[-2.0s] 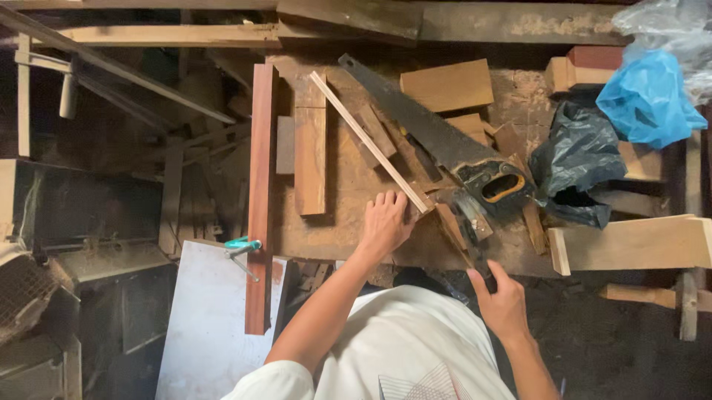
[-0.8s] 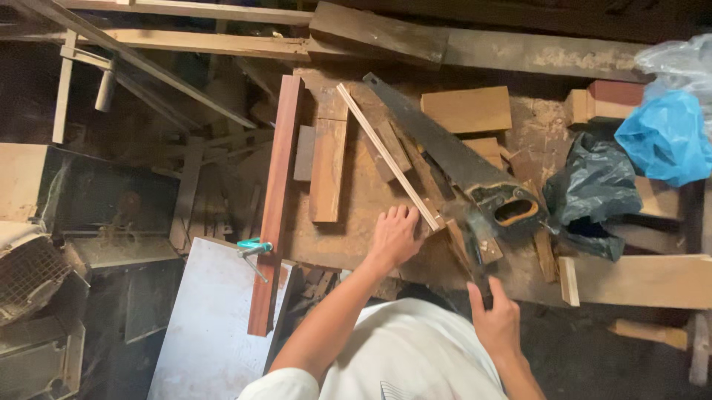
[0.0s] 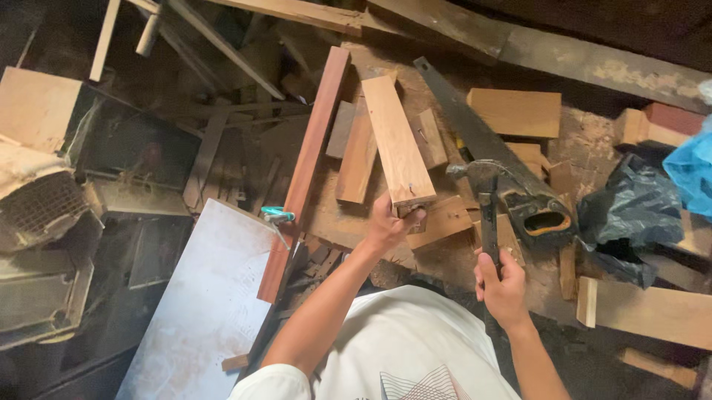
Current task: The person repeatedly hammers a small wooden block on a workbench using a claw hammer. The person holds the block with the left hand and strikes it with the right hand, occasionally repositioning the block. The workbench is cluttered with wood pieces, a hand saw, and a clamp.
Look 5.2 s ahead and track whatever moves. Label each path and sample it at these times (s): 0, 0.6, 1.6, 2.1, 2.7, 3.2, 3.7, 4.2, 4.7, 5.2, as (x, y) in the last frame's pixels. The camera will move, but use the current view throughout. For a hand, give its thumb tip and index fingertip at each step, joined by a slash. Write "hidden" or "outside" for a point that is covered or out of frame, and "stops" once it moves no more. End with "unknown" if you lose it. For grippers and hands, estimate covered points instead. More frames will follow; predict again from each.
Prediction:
claw hammer with black handle: (488, 220) (461, 219) (429, 207) (431, 209) (419, 211) (407, 219) (410, 222) (409, 219) (407, 220) (403, 214)
light plywood strip with small wooden block nailed on: (397, 142) (374, 128) (372, 129) (375, 131) (375, 128) (373, 130) (374, 128) (370, 125) stops
left hand: (425, 212)/(416, 195) (395, 197)/(382, 183) (393, 202)/(384, 190) (396, 204)/(386, 192) (396, 202)/(382, 185) (395, 203)/(385, 189) (396, 203)/(384, 181) (394, 203)/(382, 181) (396, 200)/(380, 177) (389, 196)/(387, 182)
right hand: (480, 257)/(477, 257) (451, 262)/(460, 261) (433, 244)/(442, 239) (436, 253)/(446, 248) (424, 243)/(439, 236) (414, 244)/(427, 238) (420, 248)/(435, 242) (419, 245)/(432, 236) (416, 253)/(430, 243) (417, 244)/(423, 227)

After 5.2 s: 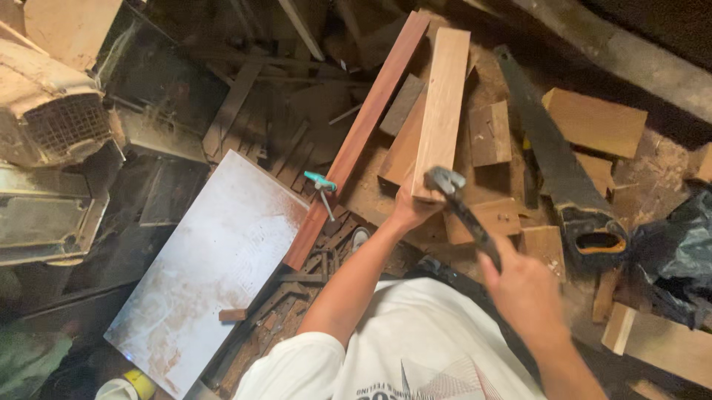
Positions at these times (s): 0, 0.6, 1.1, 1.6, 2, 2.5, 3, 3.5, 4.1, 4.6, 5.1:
claw hammer with black handle: (468, 219) (485, 213) (487, 223) (489, 217) (470, 219) (479, 224) (494, 205) (489, 202) (534, 187) (509, 190) (514, 189)
right hand: (478, 254)/(487, 237) (494, 253)/(502, 243) (502, 271)/(513, 252) (500, 265)/(512, 241) (480, 257)/(486, 246) (494, 260)/(502, 259) (521, 250)/(524, 242) (514, 243)/(519, 235) (535, 216)/(537, 209) (524, 218)/(528, 216) (525, 214)/(528, 207)

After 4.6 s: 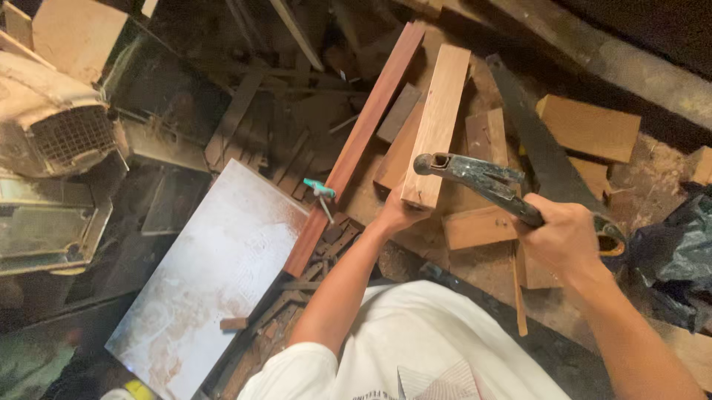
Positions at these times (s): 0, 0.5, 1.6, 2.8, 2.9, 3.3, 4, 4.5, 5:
claw hammer with black handle: (501, 193) (505, 191) (484, 202) (487, 203) (504, 179) (471, 211) (495, 197) (516, 218) (522, 243)
light plywood strip with small wooden block nailed on: (437, 127) (437, 123) (435, 128) (432, 130) (431, 130) (431, 130) (430, 129) (459, 140) (449, 154)
left hand: (430, 211)/(424, 187) (430, 210)/(424, 191) (430, 212)/(425, 193) (426, 212)/(421, 188) (428, 216)/(422, 200) (424, 212)/(419, 185) (424, 215)/(418, 196) (431, 218)/(443, 205) (449, 244)/(453, 204)
right hand: (516, 220)/(519, 218) (516, 216)/(519, 210) (496, 231)/(502, 226) (520, 235)/(514, 219) (528, 213)/(532, 212) (504, 238)/(498, 222) (504, 239)/(506, 229) (508, 244)/(513, 245) (512, 268)/(514, 270)

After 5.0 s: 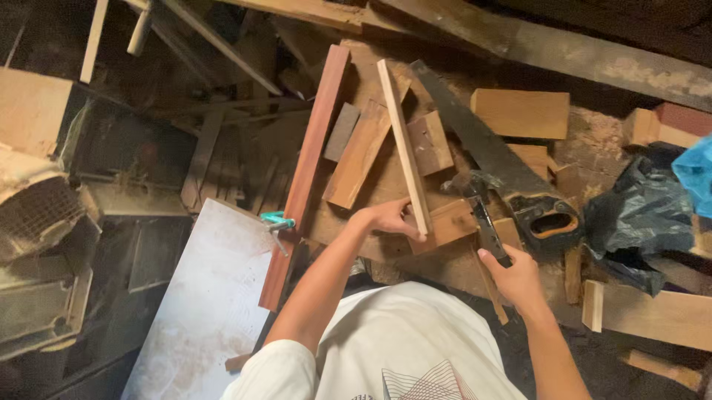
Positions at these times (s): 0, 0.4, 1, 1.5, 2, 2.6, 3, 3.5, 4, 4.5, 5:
claw hammer with black handle: (487, 224) (486, 233) (477, 231) (486, 243) (483, 252) (482, 262) (494, 257) (488, 258) (478, 259) (481, 271) (478, 271)
light plywood strip with small wooden block nailed on: (403, 151) (402, 147) (391, 139) (446, 278) (417, 183) (430, 196) (436, 193) (449, 196) (442, 192) (456, 219) (457, 215)
left hand: (419, 239)/(419, 198) (427, 202)/(416, 213) (428, 200)/(419, 199) (435, 228)/(428, 204) (435, 239)/(427, 207) (436, 235)/(433, 216) (433, 236)/(433, 216) (432, 237)/(436, 199) (427, 238)/(428, 214) (428, 240)/(440, 197) (425, 239)/(438, 200)
right hand: (481, 251)/(487, 252) (480, 258)/(485, 264) (472, 257)/(479, 266) (482, 267)/(490, 268) (480, 278)/(494, 281) (478, 283)/(491, 289) (490, 283)/(502, 285) (483, 282)/(498, 287) (473, 288)/(487, 288) (473, 287)/(489, 284) (473, 288)/(489, 292)

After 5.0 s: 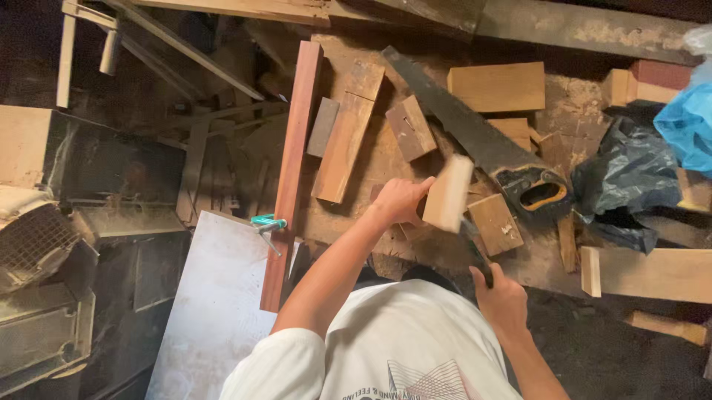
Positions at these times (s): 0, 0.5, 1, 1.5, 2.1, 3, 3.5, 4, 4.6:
claw hammer with black handle: (474, 249) (493, 227) (489, 227) (478, 232) (469, 230) (471, 232) (469, 235) (474, 228) (492, 229)
light plywood strip with small wooden block nailed on: (447, 196) (367, 131) (372, 134) (392, 134) (385, 135) (385, 136) (388, 135) (392, 130) (382, 137)
left hand: (418, 224)/(427, 183) (434, 225)/(432, 203) (428, 218)/(426, 205) (422, 225)/(402, 207) (408, 221)/(397, 193) (407, 220)/(396, 197) (409, 220)/(396, 198) (407, 222)/(399, 194) (404, 226)/(395, 195)
right hand: (471, 267)/(488, 269) (488, 255)/(487, 262) (485, 255)/(483, 268) (479, 257)/(484, 270) (470, 254)/(484, 260) (471, 254)/(489, 256) (470, 256)/(484, 257) (473, 258)/(486, 258) (501, 254)/(518, 247)

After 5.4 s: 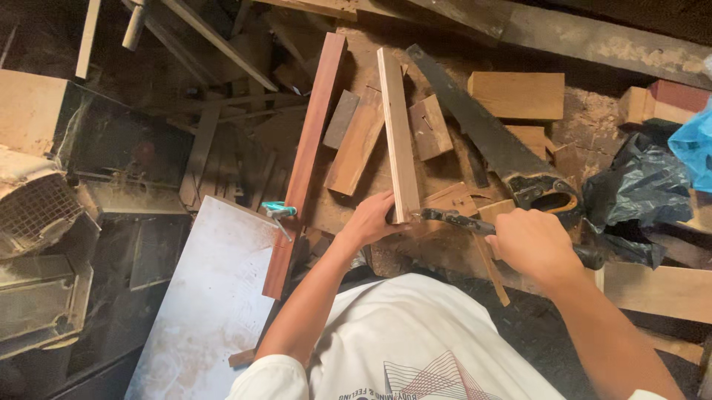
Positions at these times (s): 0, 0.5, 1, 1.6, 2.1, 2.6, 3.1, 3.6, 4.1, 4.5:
claw hammer with black handle: (495, 231) (489, 229) (482, 228) (490, 234) (493, 238) (499, 236) (503, 245) (502, 257) (489, 221) (474, 220)
light plywood strip with small wooden block nailed on: (398, 137) (398, 138) (396, 139) (399, 144) (400, 146) (408, 146) (409, 145) (425, 141) (400, 137) (401, 139)
left hand: (408, 229)/(407, 192) (400, 231)/(403, 198) (395, 235)/(396, 205) (394, 201)/(389, 205) (390, 197)/(381, 213) (396, 200)/(379, 217) (398, 208)/(386, 225) (409, 198)/(393, 217) (388, 192)/(405, 204) (389, 202)/(407, 194)
right hand: (489, 243)/(511, 241) (484, 241)/(499, 236) (476, 241)/(494, 234) (487, 246)/(512, 243) (484, 250)/(498, 237) (497, 249)/(510, 237) (497, 255)/(512, 245) (476, 257)/(487, 248) (486, 232)/(497, 230) (471, 232)/(476, 243)

